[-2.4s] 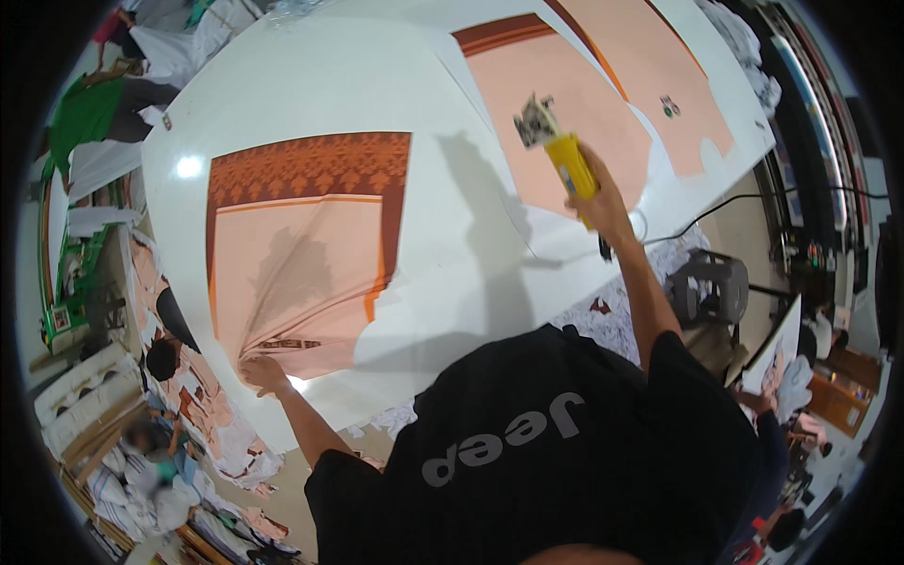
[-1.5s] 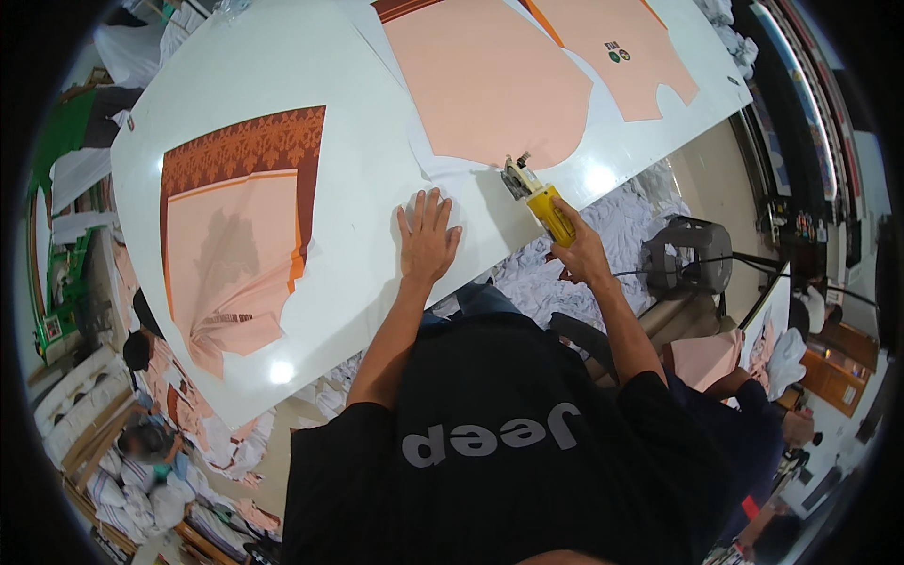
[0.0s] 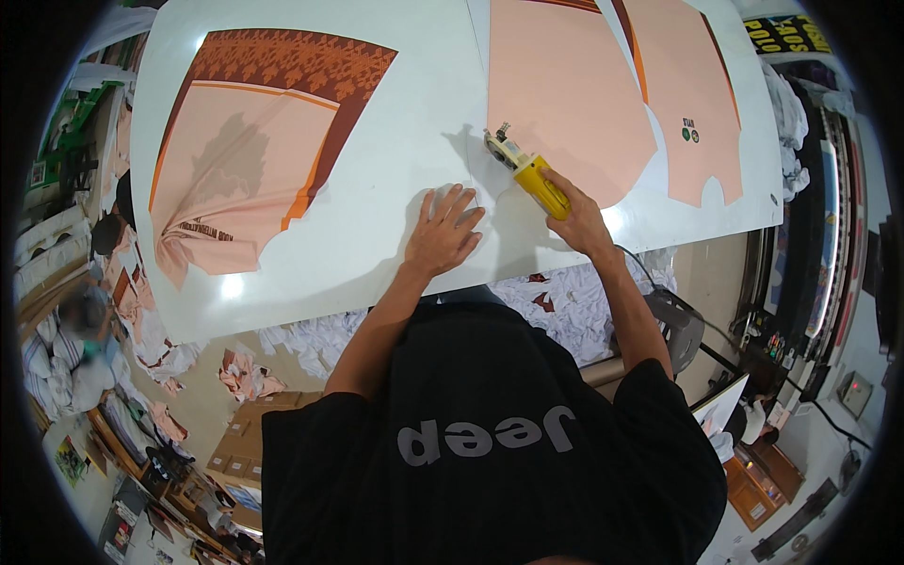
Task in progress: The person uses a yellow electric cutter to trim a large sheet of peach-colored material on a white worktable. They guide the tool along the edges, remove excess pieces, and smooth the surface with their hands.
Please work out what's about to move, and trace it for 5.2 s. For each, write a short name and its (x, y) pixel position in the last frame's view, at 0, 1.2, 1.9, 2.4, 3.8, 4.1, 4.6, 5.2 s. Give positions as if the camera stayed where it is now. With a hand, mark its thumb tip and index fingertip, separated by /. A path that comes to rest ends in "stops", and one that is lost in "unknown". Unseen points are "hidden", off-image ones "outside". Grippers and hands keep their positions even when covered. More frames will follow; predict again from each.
yellow electric cutter: (533, 178) (498, 181) (506, 117) (506, 84) outside outside outside (592, 98)
long white fabric offcut: (483, 162) (483, 162) (483, 162) (483, 162) (483, 162) (483, 162) (455, 124) (420, 132)
left hand: (477, 236)/(480, 212) (441, 220)/(447, 196) (441, 223)/(447, 199) (440, 224)/(445, 200) (434, 229)/(439, 204) (430, 229)/(435, 205) (424, 157)/(422, 134) (387, 202)/(394, 192)
right hand: (555, 219)/(545, 172) (488, 223)/(518, 178) (494, 156)/(525, 112) (495, 120)/(525, 78) (486, 18)/outside (480, 1)/outside outside (572, 127)/(616, 88)

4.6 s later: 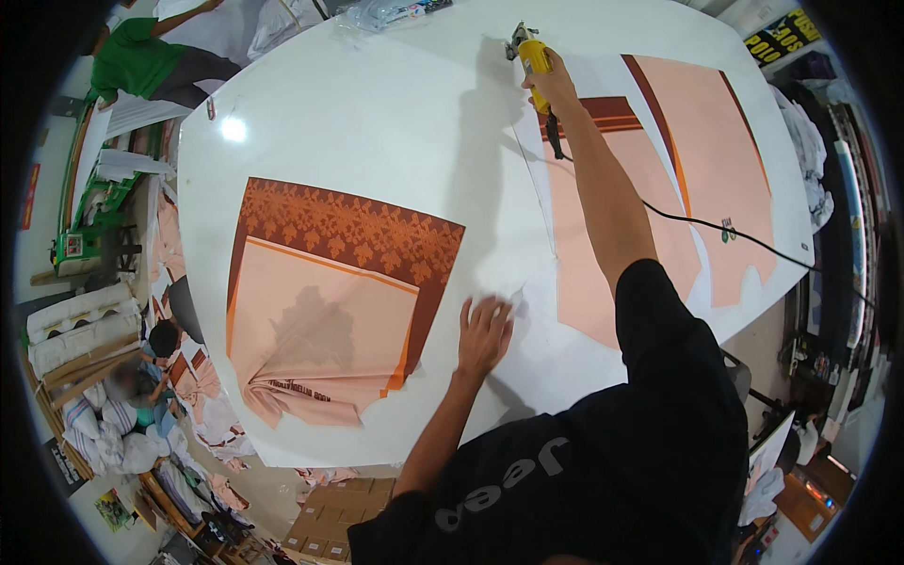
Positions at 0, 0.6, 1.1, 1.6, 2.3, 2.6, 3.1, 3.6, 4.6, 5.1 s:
yellow electric cutter: (533, 62) (663, 274) (654, 322) (632, 346) (561, 370) (628, 328) (679, 339) (636, 357) (669, 313) (677, 282)
peach fabric panel with brown patterned border: (332, 299) (332, 299) (332, 299) (307, 351) hidden hidden hidden hidden hidden hidden
long white fabric offcut: (525, 261) (486, 250) hidden hidden hidden hidden hidden hidden hidden hidden
left hand: (513, 321)/(509, 301) (478, 353)/(483, 342) (382, 402)/(355, 394) (313, 413)/(319, 409) (319, 440)/(304, 440) (414, 373)/(387, 363) (577, 291)/(563, 260) (573, 308)/(567, 272) unknown
right hand: (524, 85)/(544, 49) (647, 308)/(682, 255) (642, 357)/(674, 306) (617, 379)/(657, 322) (552, 402)/(587, 344) (614, 365)/(653, 311) (666, 372)/(692, 338) (621, 391)/(647, 357) (649, 342)/(682, 314) (656, 311)/(690, 281)

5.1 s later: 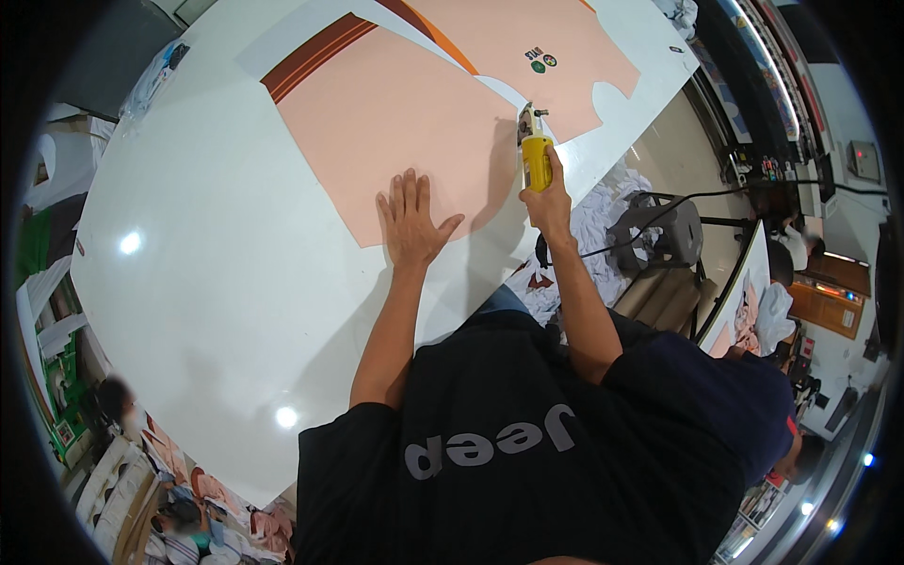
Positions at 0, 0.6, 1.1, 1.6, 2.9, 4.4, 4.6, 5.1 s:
yellow electric cutter: (535, 153) (534, 130) (546, 137) (540, 128) (418, 47) outside outside (470, 180)
peach sleeve panel with striped cuff: (395, 130) (395, 130) (395, 130) (395, 130) (395, 130) (373, 129) (352, 188) (301, 276)
wide white fabric offcut: (292, 35) (292, 35) (292, 35) (292, 35) (292, 35) (292, 35) (307, 42) (348, 126)
left hand: (460, 216)/(422, 176) (450, 221)/(413, 184) (440, 230)/(403, 196) (440, 235)/(403, 200) unknown
right hand: (527, 194)/(552, 146) (530, 170)/(549, 125) (565, 171)/(555, 127) (563, 157)/(547, 116) (449, 73)/(423, 35) (357, 8)/outside (406, 16)/outside (506, 205)/(475, 165)

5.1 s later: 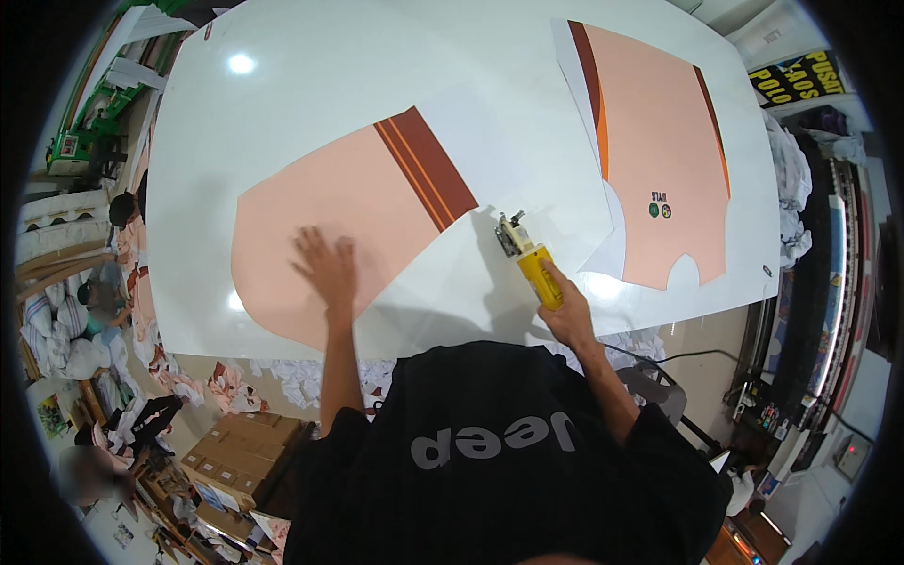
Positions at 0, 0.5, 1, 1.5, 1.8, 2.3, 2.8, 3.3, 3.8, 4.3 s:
yellow electric cutter: (534, 267) (522, 241) (516, 234) (499, 198) (479, 162) (449, 94) (518, 142) (559, 202) (583, 255) (468, 240)
peach sleeve panel with striped cuff: (346, 229) (340, 234) (340, 234) (340, 234) (340, 234) (330, 240) (285, 320) hidden hidden hidden
wide white fabric offcut: (477, 148) (457, 138) (457, 138) (457, 138) (457, 138) (457, 138) (437, 132) (420, 128) (407, 125) (245, 144)
left hand: (344, 241)/(310, 228) (433, 224)/(404, 197) (440, 231)/(406, 202) (444, 234)/(409, 204) (447, 235)/(411, 205) (417, 235)/(377, 212) (276, 349)/(273, 341) (249, 291)/(234, 285) (429, 133)/(417, 107) (309, 140)/(284, 130)
right hand: (545, 308)/(547, 258) (536, 284)/(534, 236) (530, 274)/(528, 225) (514, 238)/(510, 187) (496, 200)/(489, 148) (467, 131)/(459, 82) (515, 171)/(529, 122) (547, 234)/(579, 184) (563, 278)/(608, 245) (458, 280)/(486, 240)

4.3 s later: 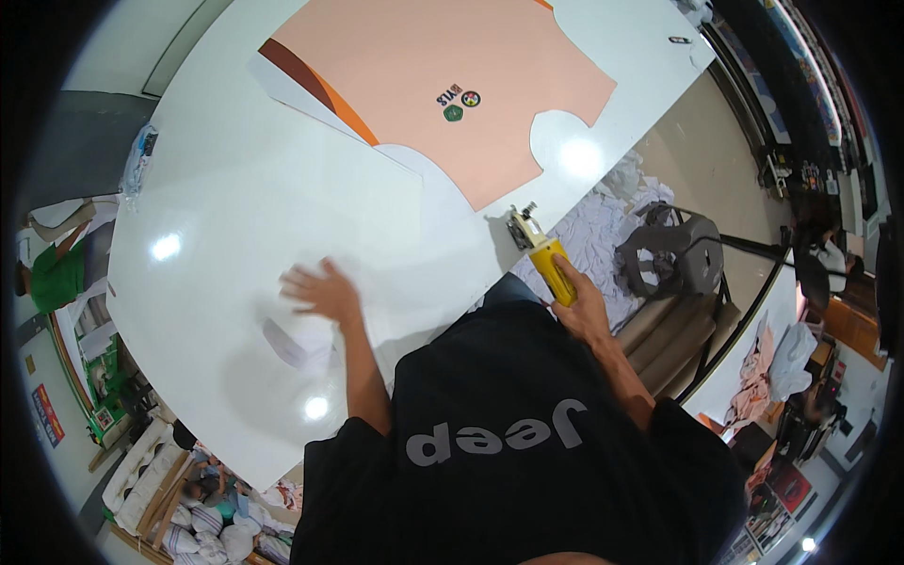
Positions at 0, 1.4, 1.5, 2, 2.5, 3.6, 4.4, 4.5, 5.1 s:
yellow electric cutter: (547, 263) (528, 219) (523, 213) (496, 175) (467, 145) (421, 124) (444, 171) (435, 171) (425, 164)
curved white fabric offcut: (441, 195) (441, 195) (441, 195) (441, 195) (441, 195) (441, 195) (369, 258) (371, 259) (383, 257)
left hand: (329, 261)/(299, 268) (492, 215)/(479, 189) (491, 216)/(479, 190) (493, 218)/(482, 193) (497, 224)/(487, 200) (497, 226)/(487, 210) (420, 281)/(404, 267) (422, 281)/(405, 267) (427, 283)/(411, 270)
right hand: (560, 303)/(562, 253) (547, 253)/(545, 204) (544, 248)/(540, 198) (533, 207)/(520, 157) (523, 169)/(496, 126) (506, 121)/(461, 100) (504, 184)/(484, 136) (500, 181)/(480, 133) (495, 177)/(476, 126)

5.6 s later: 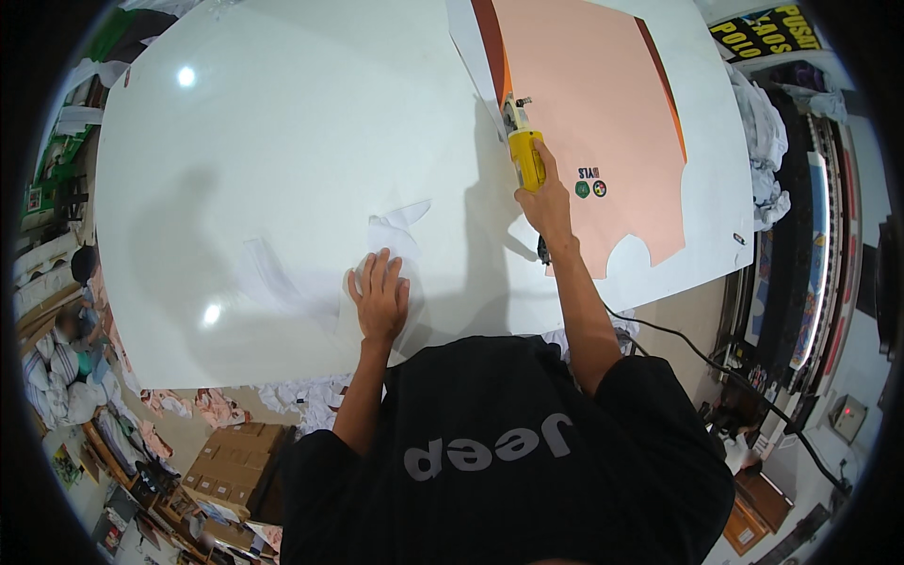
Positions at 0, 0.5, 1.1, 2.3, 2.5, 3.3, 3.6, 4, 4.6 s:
yellow electric cutter: (525, 151) (491, 47) outside (720, 245) (723, 250) (719, 290) hidden hidden hidden
peach shirt front panel with logos: (590, 124) (590, 124) (590, 124) (590, 124) (590, 124) (472, 174) (253, 443) (304, 467) (195, 484)
narrow white fabric offcut: (473, 59) (473, 59) (473, 59) (475, 93) (402, 176) hidden hidden hidden hidden
left hand: (403, 282)/(396, 260) (405, 288)/(399, 265) (408, 299)/(402, 275) (442, 113)/(437, 111) (361, 217)/(355, 208) (338, 342)/(348, 335) (280, 394)/(282, 377) (313, 433)/(315, 426) (288, 494)/(293, 489)
right hand: (525, 193)/(538, 140) (507, 118)/(522, 73) (486, 44)/(502, 6) (691, 246)/(705, 249) (698, 249)/(709, 252) (403, 208)/(405, 194) (347, 433)/(333, 430) (312, 430)/(307, 429) (192, 464)/(187, 464)

